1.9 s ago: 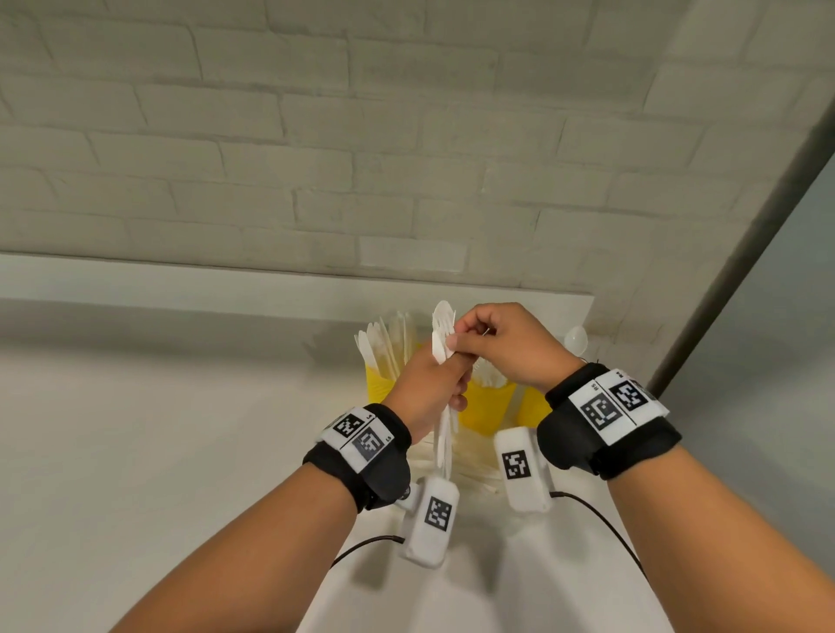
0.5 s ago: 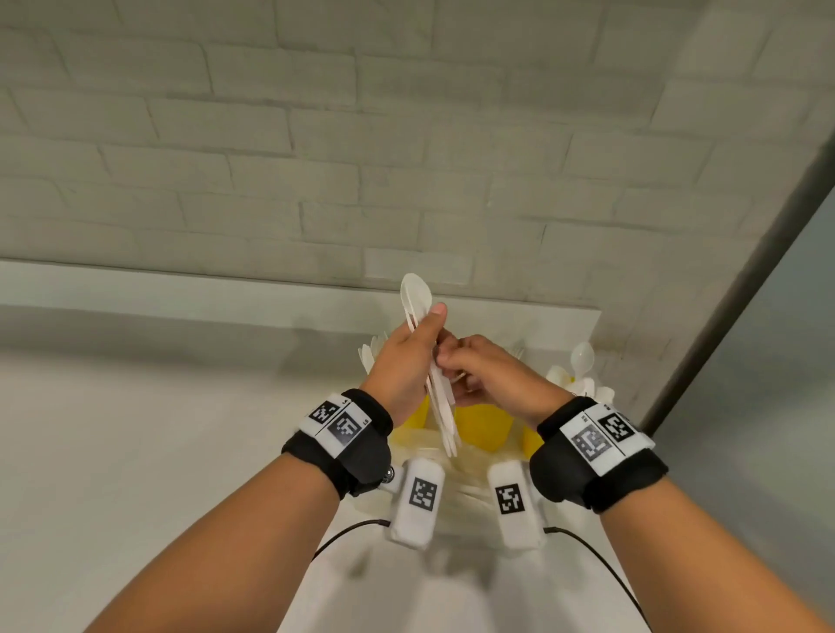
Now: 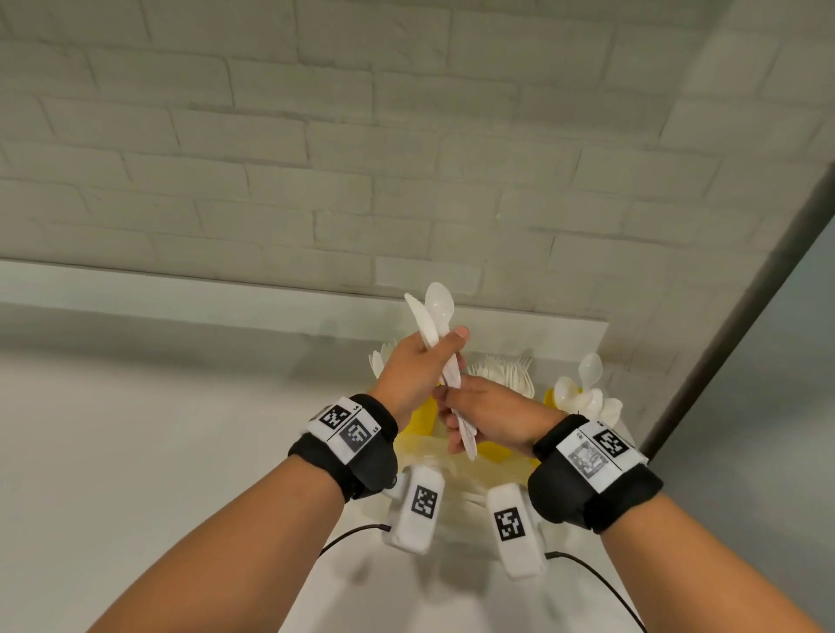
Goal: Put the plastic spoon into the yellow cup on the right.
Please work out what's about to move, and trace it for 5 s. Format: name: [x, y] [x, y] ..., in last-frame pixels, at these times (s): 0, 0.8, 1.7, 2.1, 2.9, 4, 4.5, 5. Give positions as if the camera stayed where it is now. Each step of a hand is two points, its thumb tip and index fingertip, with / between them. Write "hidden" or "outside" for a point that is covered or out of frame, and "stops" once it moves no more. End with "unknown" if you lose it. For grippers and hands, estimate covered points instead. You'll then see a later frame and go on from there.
bunch of white plastic knives: [445, 372] [452, 382] [503, 396] [499, 395] hidden hidden hidden hidden
white plastic spoon: [446, 339] [452, 354] [588, 375] hidden hidden hidden hidden hidden
left hand: [465, 334]/[463, 353] [474, 366]/[469, 387] [530, 387]/[524, 399] [528, 385]/[520, 396] unknown
right hand: [435, 390]/[440, 405] [466, 345]/[462, 352] [579, 367]/[588, 359] [552, 402]/[569, 372] unknown

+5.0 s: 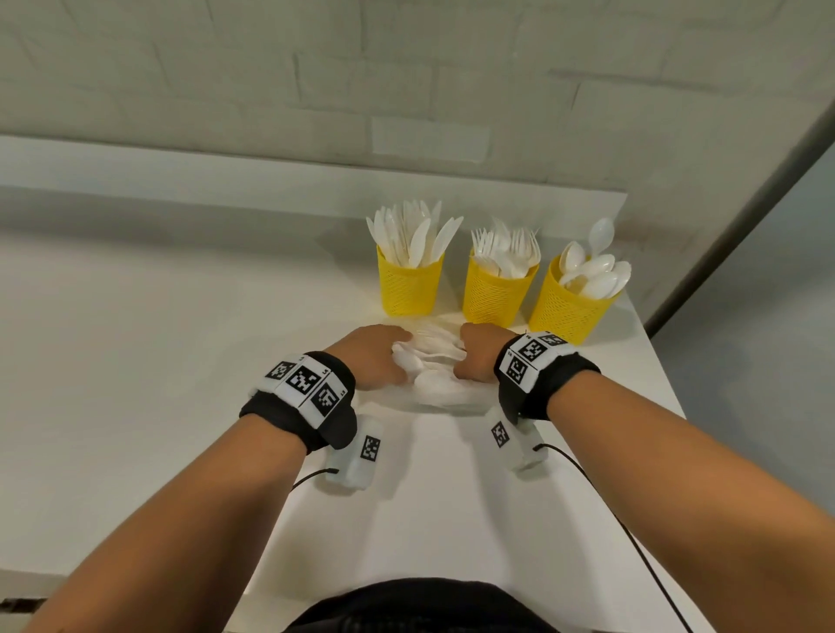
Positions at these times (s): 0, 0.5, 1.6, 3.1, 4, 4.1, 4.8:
bunch of white plastic spoons: [431, 365] [433, 356] [428, 357] [425, 349] [443, 331] [455, 317] [537, 195]
left hand: [407, 377]/[408, 334] [399, 346]/[395, 322] [359, 357]/[377, 327] [393, 358]/[398, 319] [384, 327]/[399, 294] [375, 333]/[391, 322] [378, 346]/[376, 340]
right hand: [454, 367]/[467, 349] [462, 355]/[470, 358] [469, 285]/[465, 293] [434, 382]/[450, 368] [451, 367]/[452, 353] [450, 352]/[454, 337] [503, 196]/[496, 201]

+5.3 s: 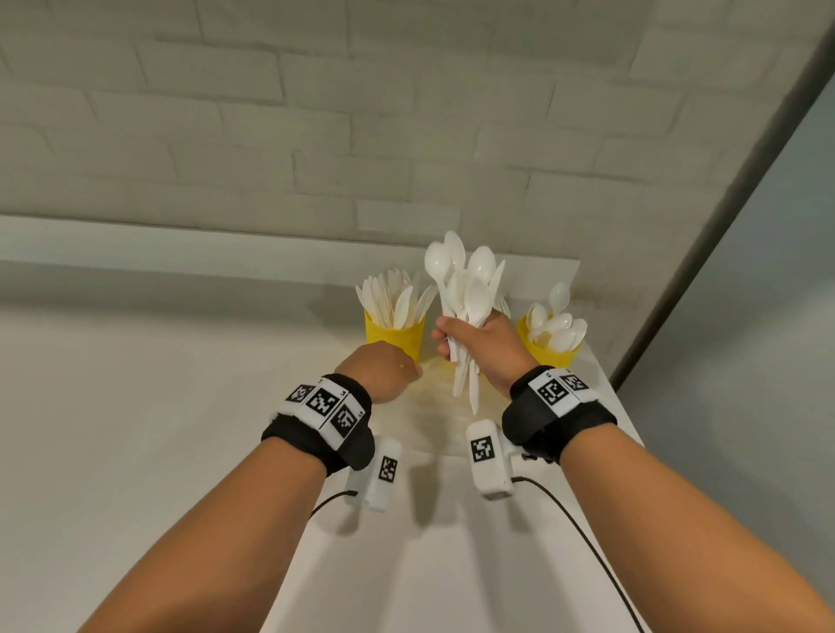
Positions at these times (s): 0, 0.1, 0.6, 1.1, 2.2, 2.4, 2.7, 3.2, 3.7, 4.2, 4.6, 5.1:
bunch of white plastic spoons: [465, 313] [467, 315] [475, 333] [495, 332] [473, 332] [471, 336] [478, 357] [496, 328] [475, 329] [455, 326] stops
white plastic spoon: hidden hidden hidden hidden hidden hidden [471, 329] [503, 300] [484, 295] [473, 292] [477, 289] [468, 291]
left hand: [419, 363]/[410, 369] [419, 320]/[421, 342] [452, 284]/[464, 305] [449, 280]/[459, 283] [462, 270]/[467, 288] [449, 272]/[456, 281] [416, 228]/[416, 245] [420, 253]/[414, 263] [485, 293]/[483, 311] [452, 285]/[463, 300] [449, 285]/[457, 294] [458, 283]/[453, 298]
right hand: [440, 322]/[438, 326] [442, 324]/[441, 329] [447, 336]/[440, 338] [467, 326]/[457, 324] [448, 344]/[464, 361] [442, 348]/[461, 363] [449, 365]/[469, 370] [471, 326]/[486, 336] [455, 327]/[450, 323] [455, 293]/[438, 305] [458, 293]/[439, 301] [448, 300]/[436, 315]

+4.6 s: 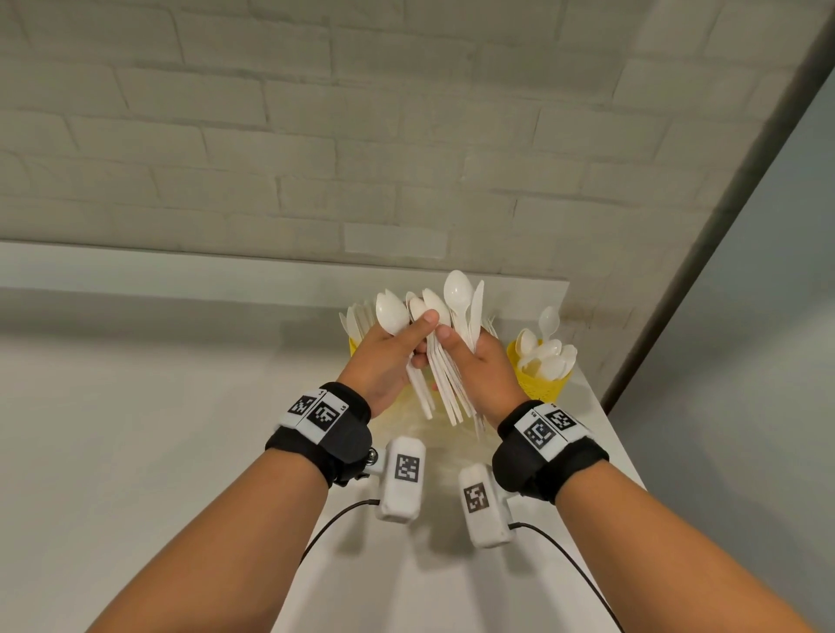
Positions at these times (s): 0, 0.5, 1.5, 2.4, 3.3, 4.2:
bunch of white plastic spoons: [438, 355] [438, 354] [421, 351] [528, 301] [547, 335] [546, 340]
white plastic spoon: [462, 320] [453, 322] [458, 326] [609, 320] [627, 319] [607, 323]
few white plastic knives: [475, 339] [466, 339] [471, 346] [606, 350] [613, 351] [595, 357]
left hand: [433, 316]/[441, 325] [442, 313]/[437, 330] [432, 315]/[432, 330] [553, 287]/[549, 289] [574, 334]/[559, 336] [560, 353]/[549, 349]
right hand: [443, 324]/[423, 332] [432, 331]/[420, 348] [439, 338]/[422, 346] [580, 317]/[589, 350] [602, 315]/[603, 348] [583, 320]/[585, 348]

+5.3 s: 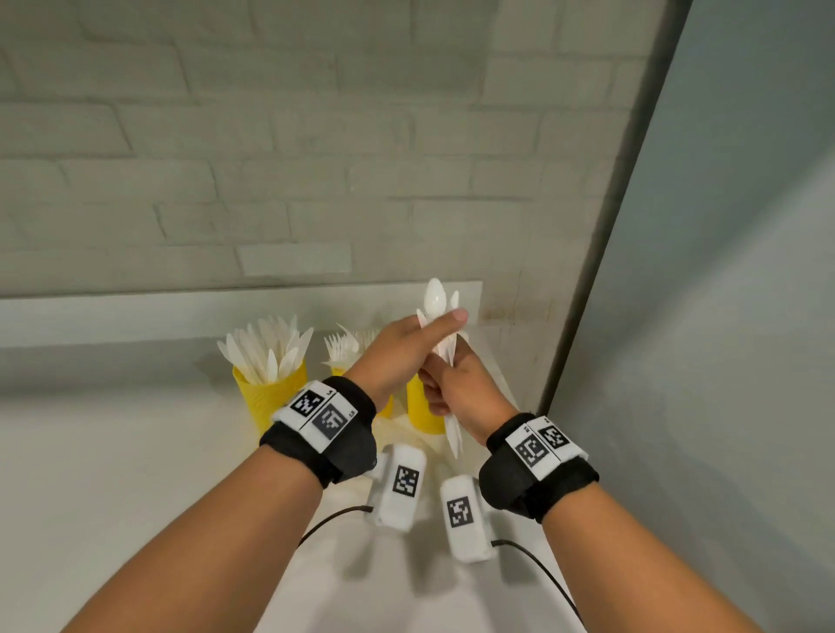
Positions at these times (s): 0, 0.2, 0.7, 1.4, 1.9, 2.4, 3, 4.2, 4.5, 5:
white plastic spoon: [441, 329] [421, 335] [390, 311] [413, 315] [435, 338] hidden hidden hidden hidden hidden
few white plastic knives: [447, 365] [434, 371] [427, 364] [474, 354] [474, 356] [459, 345] [344, 359] [222, 364] [225, 359] [240, 343]
white plastic fork: hidden hidden hidden [479, 328] [476, 327] [459, 322] [364, 329] [288, 332] [271, 331] [299, 323]
left hand: [455, 310]/[457, 342] [441, 321]/[439, 340] [410, 300]/[418, 320] [430, 306]/[408, 281] [436, 320]/[431, 316] [452, 305]/[452, 338] [341, 327]/[344, 342] [208, 314]/[218, 322] [258, 315]/[256, 340] [229, 307]/[233, 294]
right hand: [424, 349]/[418, 344] [409, 359]/[404, 337] [393, 349]/[397, 368] [479, 314]/[452, 346] [477, 314]/[451, 346] [456, 330]/[451, 335] [355, 338]/[344, 346] [278, 342]/[271, 349] [269, 332]/[256, 351] [300, 330]/[286, 328]

